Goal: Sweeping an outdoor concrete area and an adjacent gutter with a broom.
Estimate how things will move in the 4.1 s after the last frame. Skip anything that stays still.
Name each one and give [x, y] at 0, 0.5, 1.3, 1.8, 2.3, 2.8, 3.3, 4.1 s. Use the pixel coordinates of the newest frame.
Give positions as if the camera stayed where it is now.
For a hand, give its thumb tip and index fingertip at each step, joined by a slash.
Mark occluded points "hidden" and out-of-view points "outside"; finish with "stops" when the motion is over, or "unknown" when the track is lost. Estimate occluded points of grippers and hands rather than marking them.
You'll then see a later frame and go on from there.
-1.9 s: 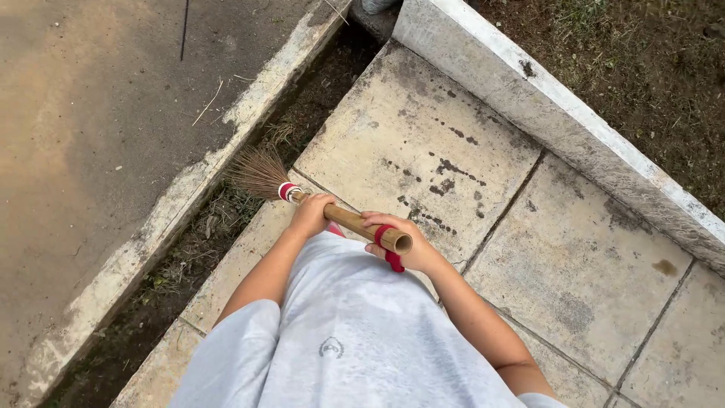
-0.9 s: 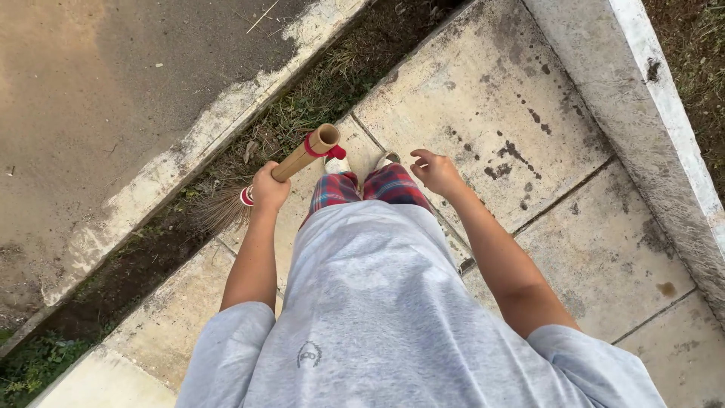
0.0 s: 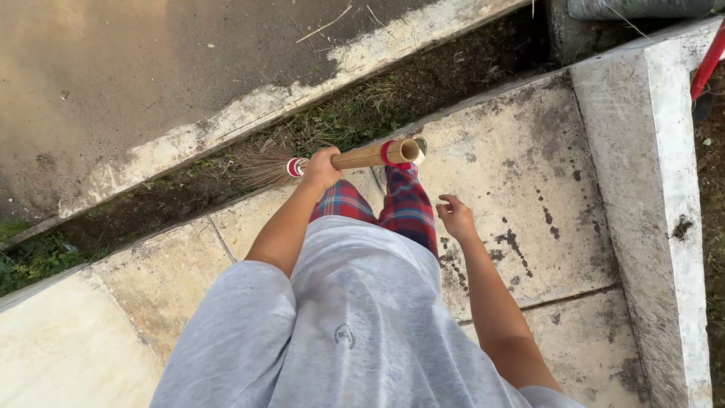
stick broom with bamboo handle: [328, 163] [368, 130] [405, 75] [415, 89] [388, 80] [269, 32] outside outside
left hand: [338, 168]/[339, 160] [377, 134]/[373, 131] [408, 78]/[407, 73] [413, 91]/[410, 85] [404, 103]/[402, 96] [313, 50]/[308, 38] outside outside
right hand: [438, 206]/[441, 197] [450, 168]/[454, 161] [432, 132]/[437, 123] [438, 109]/[440, 106] [470, 66]/[480, 30] [341, 6]/outside outside outside

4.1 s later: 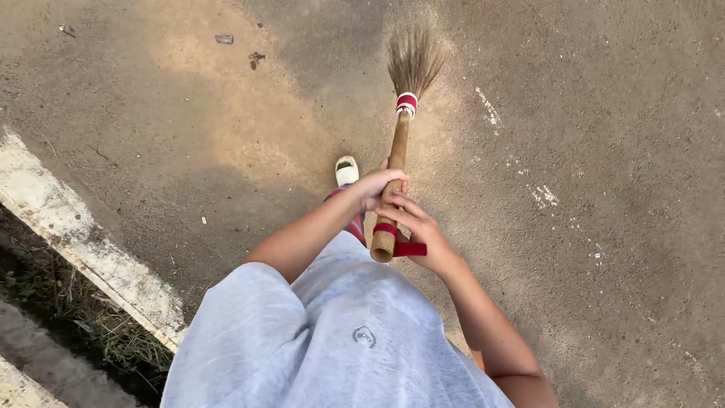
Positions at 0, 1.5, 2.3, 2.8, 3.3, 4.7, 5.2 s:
stick broom with bamboo handle: [399, 147] [347, 178] [412, 101] [350, 91] [399, 58] [289, 88] [197, 101]
left hand: [405, 175]/[400, 165] [458, 202]/[421, 211] [469, 123]/[449, 127] [446, 132]/[415, 140] [426, 96]/[418, 95] [330, 112]/[321, 118] [283, 109]/[272, 123]
right hand: [393, 234]/[385, 212] [353, 199]/[344, 188] [406, 119]/[408, 120] [354, 114]/[348, 103] [397, 75]/[402, 76] [302, 109]/[304, 104] [206, 117]/[201, 103]

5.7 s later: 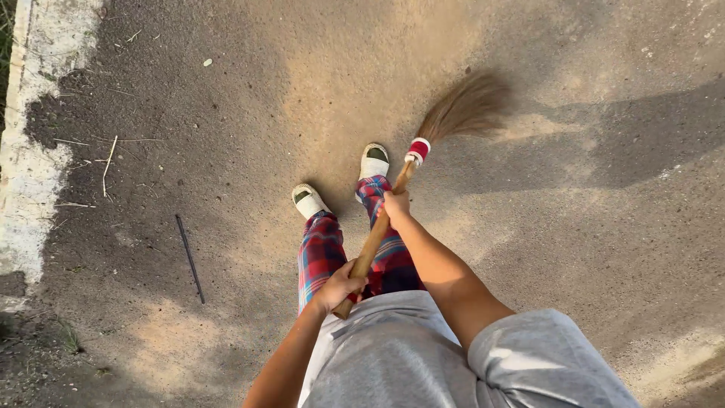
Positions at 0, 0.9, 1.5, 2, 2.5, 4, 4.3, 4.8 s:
stick broom with bamboo handle: [401, 185] [167, 235] [179, 189] [22, 86] [262, 134] [296, 59] outside outside
left hand: [366, 282]/[370, 267] [138, 367]/[148, 354] [118, 333]/[138, 309] [60, 268]/[73, 243] [125, 254]/[157, 224] [209, 168]/[225, 157] [103, 74]/[110, 64] [140, 117]/[157, 91]
right hand: [385, 190]/[395, 190] [167, 250]/[182, 239] [171, 212]/[187, 204] [32, 133]/[58, 117] [234, 150]/[253, 149] [276, 81]/[291, 87] outside outside

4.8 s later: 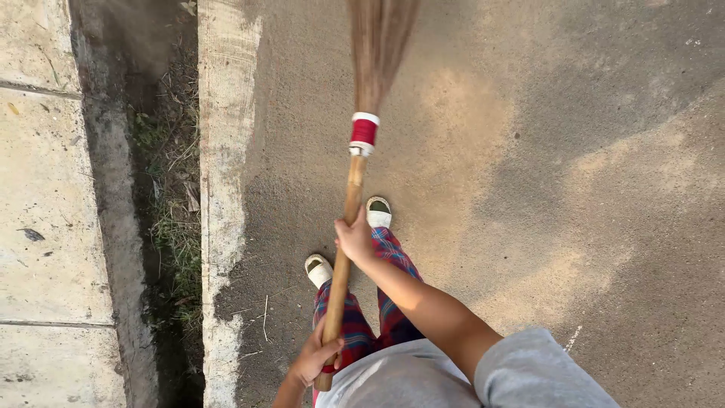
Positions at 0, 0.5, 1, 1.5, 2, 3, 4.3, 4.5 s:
stick broom with bamboo handle: [356, 181] [400, 166] [275, 131] [406, 155] [207, 82] [301, 62] outside outside
left hand: [341, 341]/[335, 310] [399, 276]/[397, 268] [330, 286]/[324, 268] [383, 245]/[384, 239] [267, 216]/[269, 211] [349, 188]/[343, 177] [299, 137]/[293, 138] [321, 134]/[312, 134]
right hand: [337, 220]/[351, 203] [387, 187]/[397, 183] [271, 170]/[283, 154] [392, 167]/[401, 171] [213, 127]/[230, 115] [298, 104]/[312, 98] [211, 33]/[227, 33] outside

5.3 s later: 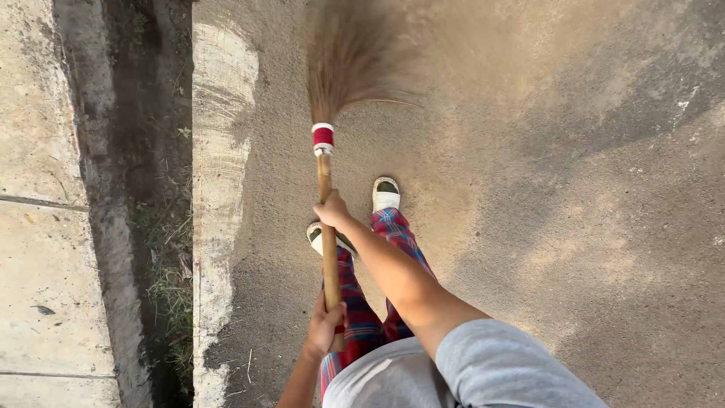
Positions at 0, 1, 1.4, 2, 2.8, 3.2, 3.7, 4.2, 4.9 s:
stick broom with bamboo handle: [324, 176] [386, 154] [234, 83] [326, 174] [317, 89] [251, 30] outside outside outside
left hand: [344, 306]/[341, 295] [391, 269]/[389, 260] [326, 221]/[316, 207] [312, 304]/[311, 286] [269, 262]/[279, 240] [315, 146]/[312, 142] [305, 133]/[300, 126] [406, 56]/[410, 65] [322, 67]/[339, 64]
right hand: [315, 206]/[328, 196] [376, 178]/[386, 172] [230, 111]/[240, 93] [313, 188]/[325, 185] [306, 124]/[320, 121] [263, 73]/[274, 70] [253, 15]/[269, 14] [371, 9]/[379, 18] outside

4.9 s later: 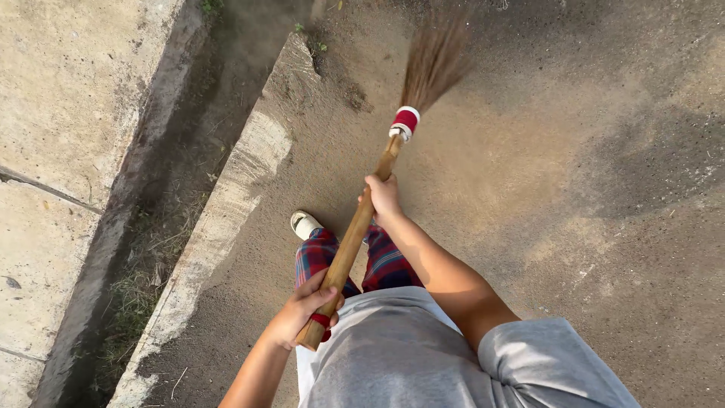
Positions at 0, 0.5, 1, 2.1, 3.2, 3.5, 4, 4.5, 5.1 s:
stick broom with bamboo handle: [383, 172] [278, 131] [347, 157] [408, 130] [408, 346] [414, 383] outside outside outside
left hand: [336, 289]/[344, 270] [332, 232]/[335, 221] [279, 257]/[297, 248] [388, 221]/[399, 213] outside outside [424, 407]/outside outside [227, 365]/[217, 365]
right hand: [368, 176]/[375, 175] [276, 148]/[284, 142] [343, 153]/[351, 154] [395, 130]/[398, 132] [371, 294]/[373, 285] [408, 398]/[411, 389] outside outside outside

